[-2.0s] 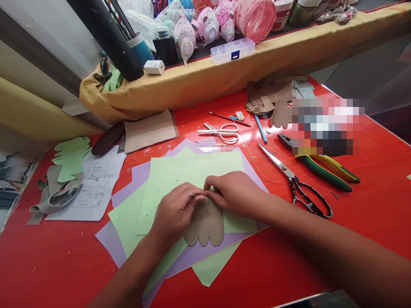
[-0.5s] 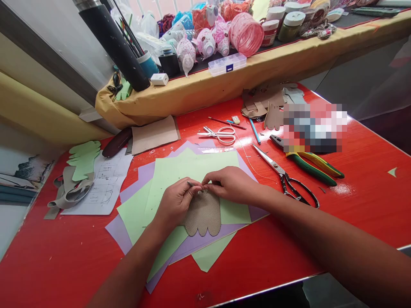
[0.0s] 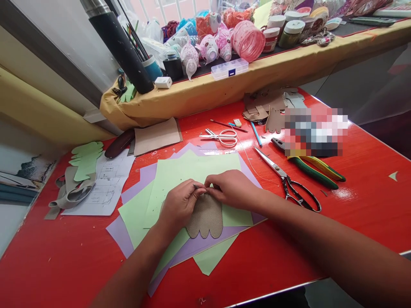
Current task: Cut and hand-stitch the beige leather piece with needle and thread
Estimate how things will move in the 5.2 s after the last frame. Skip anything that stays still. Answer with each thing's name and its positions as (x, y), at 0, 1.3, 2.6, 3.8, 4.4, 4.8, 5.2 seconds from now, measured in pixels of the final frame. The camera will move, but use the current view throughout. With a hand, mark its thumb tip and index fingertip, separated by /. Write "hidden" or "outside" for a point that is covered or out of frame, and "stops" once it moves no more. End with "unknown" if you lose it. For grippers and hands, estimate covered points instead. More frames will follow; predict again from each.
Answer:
green and yellow handled pliers: (299, 156) (299, 156) (318, 147) (208, 190) (206, 189) (222, 188) (215, 189)
thin metal punch rod: (196, 187) (196, 187) hidden (205, 186) (205, 186) (208, 187) (205, 185)
right hand: (207, 189)/(206, 190) (229, 156)/(228, 159) (333, 151)/(297, 150) (219, 203)/(200, 178) (219, 199)/(198, 173) (227, 197)/(210, 173) (225, 201)/(206, 174)

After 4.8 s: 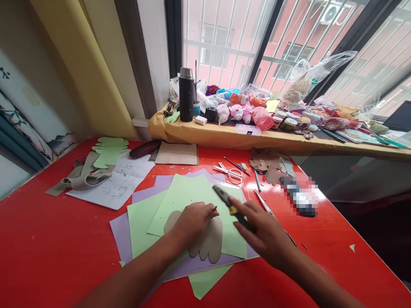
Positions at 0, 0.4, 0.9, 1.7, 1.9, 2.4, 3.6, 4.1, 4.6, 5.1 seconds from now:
green and yellow handled pliers: (234, 210) (231, 209) (225, 214) (236, 208) (230, 212) (226, 214) (231, 196) (240, 190) stops
scalloped beige leather piece: (204, 237) (203, 235) (203, 235) (204, 235) (203, 235) (203, 235) (206, 233) (209, 231) stops
thin metal punch rod: (215, 209) (213, 206) (213, 206) (214, 206) (213, 206) hidden (208, 205) (206, 205) (201, 201) (204, 206)
left hand: (215, 210)/(210, 219) (214, 208)/(209, 219) (213, 207)/(220, 208) (214, 208)/(209, 218) (214, 208)/(209, 219) (214, 207)/(217, 214) (212, 208)/(211, 218) (212, 207)/(210, 217) (206, 199)/(207, 209) (209, 208)/(213, 212)
right hand: (235, 219)/(226, 195) (235, 221)/(225, 195) (231, 224)/(218, 201) (238, 218)/(229, 193) (234, 223)/(223, 198) (235, 224)/(219, 203) (232, 206)/(227, 190) (216, 205)/(211, 206) (217, 211)/(213, 211) (216, 212)/(212, 212)

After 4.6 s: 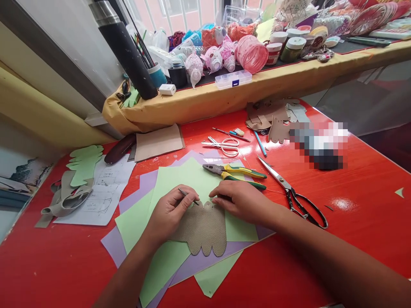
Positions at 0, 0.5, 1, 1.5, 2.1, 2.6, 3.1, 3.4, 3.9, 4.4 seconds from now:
green and yellow handled pliers: (231, 173) (231, 173) (231, 173) (231, 173) (231, 173) (225, 174) (246, 167) (230, 219) (219, 212) (201, 221)
scalloped beige leather piece: (202, 228) (205, 230) (206, 230) (207, 230) (207, 230) (203, 236) (199, 238) stops
thin metal punch rod: (189, 197) (194, 201) (197, 202) (199, 202) (201, 200) hidden hidden hidden (207, 199) hidden
left hand: (194, 193)/(199, 203) (201, 201)/(207, 204) (203, 200)/(209, 205) (204, 201)/(210, 205) (206, 200)/(210, 206) (206, 200)/(209, 208) (204, 200)/(208, 210) (204, 201)/(208, 210) (204, 201)/(209, 210) (206, 200)/(214, 204)
right hand: (214, 200)/(210, 200) (214, 201)/(210, 202) (214, 202)/(210, 201) (214, 202)/(211, 201) (218, 187)/(214, 183) (225, 182)/(224, 165) (245, 154)/(235, 161) (236, 184)/(225, 199) (224, 212)/(218, 185) (219, 220)/(202, 191)

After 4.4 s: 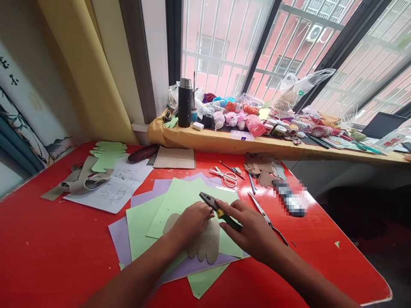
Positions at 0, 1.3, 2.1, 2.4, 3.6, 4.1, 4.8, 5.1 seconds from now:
green and yellow handled pliers: (221, 213) (233, 209) (222, 215) (224, 204) (222, 197) (221, 193) stops
scalloped beige leather piece: (202, 240) (204, 237) (202, 238) (202, 239) (204, 237) (206, 232) (206, 235) (207, 236)
thin metal punch rod: hidden (214, 208) (211, 212) (212, 210) (204, 210) (200, 205) (204, 209) (206, 214)
left hand: (210, 212)/(214, 217) (212, 213)/(210, 221) (211, 213)/(216, 213) (211, 212)/(212, 220) (209, 212)/(212, 218) (206, 206)/(207, 212) (206, 214)/(208, 214) (206, 217)/(208, 218)
right hand: (224, 223)/(215, 200) (233, 219)/(225, 197) (227, 224)/(216, 201) (231, 212)/(217, 192) (225, 206)/(220, 189) (221, 200)/(218, 189) (219, 207)/(217, 206) (215, 217)/(212, 215)

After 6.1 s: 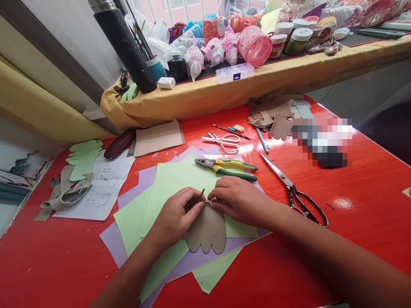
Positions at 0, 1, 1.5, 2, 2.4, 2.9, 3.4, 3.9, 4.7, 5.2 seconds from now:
scalloped beige leather piece: (205, 228) (203, 225) (202, 223) (203, 225) (203, 227) (203, 228) (198, 223) (198, 226) (204, 221) (206, 227)
thin metal punch rod: (202, 194) (199, 198) (197, 198) (198, 194) (199, 196) (199, 196) (169, 185) (164, 182) (185, 191) (192, 193)
left hand: (202, 202)/(203, 205) (194, 204)/(199, 207) (194, 204)/(198, 207) (198, 200)/(201, 207) (201, 202)/(198, 211) (202, 202)/(199, 213) (168, 179)/(174, 182) (165, 181)/(164, 180) (188, 187)/(193, 197) (196, 194)/(196, 204)
right hand: (213, 204)/(210, 202) (204, 210)/(206, 213) (206, 208)/(209, 206) (209, 205)/(209, 208) (207, 204)/(209, 209) (208, 205)/(209, 211) (207, 204)/(210, 210) (207, 206)/(211, 212) (213, 200)/(215, 203) (214, 203)/(213, 206)

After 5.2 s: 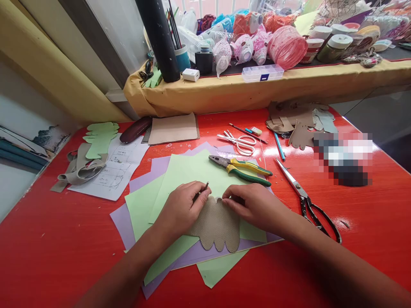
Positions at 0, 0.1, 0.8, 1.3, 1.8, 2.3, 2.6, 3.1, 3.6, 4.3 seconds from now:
thin metal punch rod: (205, 188) (204, 189) (213, 190) (215, 198) (216, 195) (215, 193) (214, 192) (215, 194) stops
left hand: (209, 190)/(208, 200) (208, 192)/(205, 203) (218, 200)/(215, 196) (217, 201)/(215, 205) (215, 199)/(214, 202) (215, 196)/(212, 200) stops

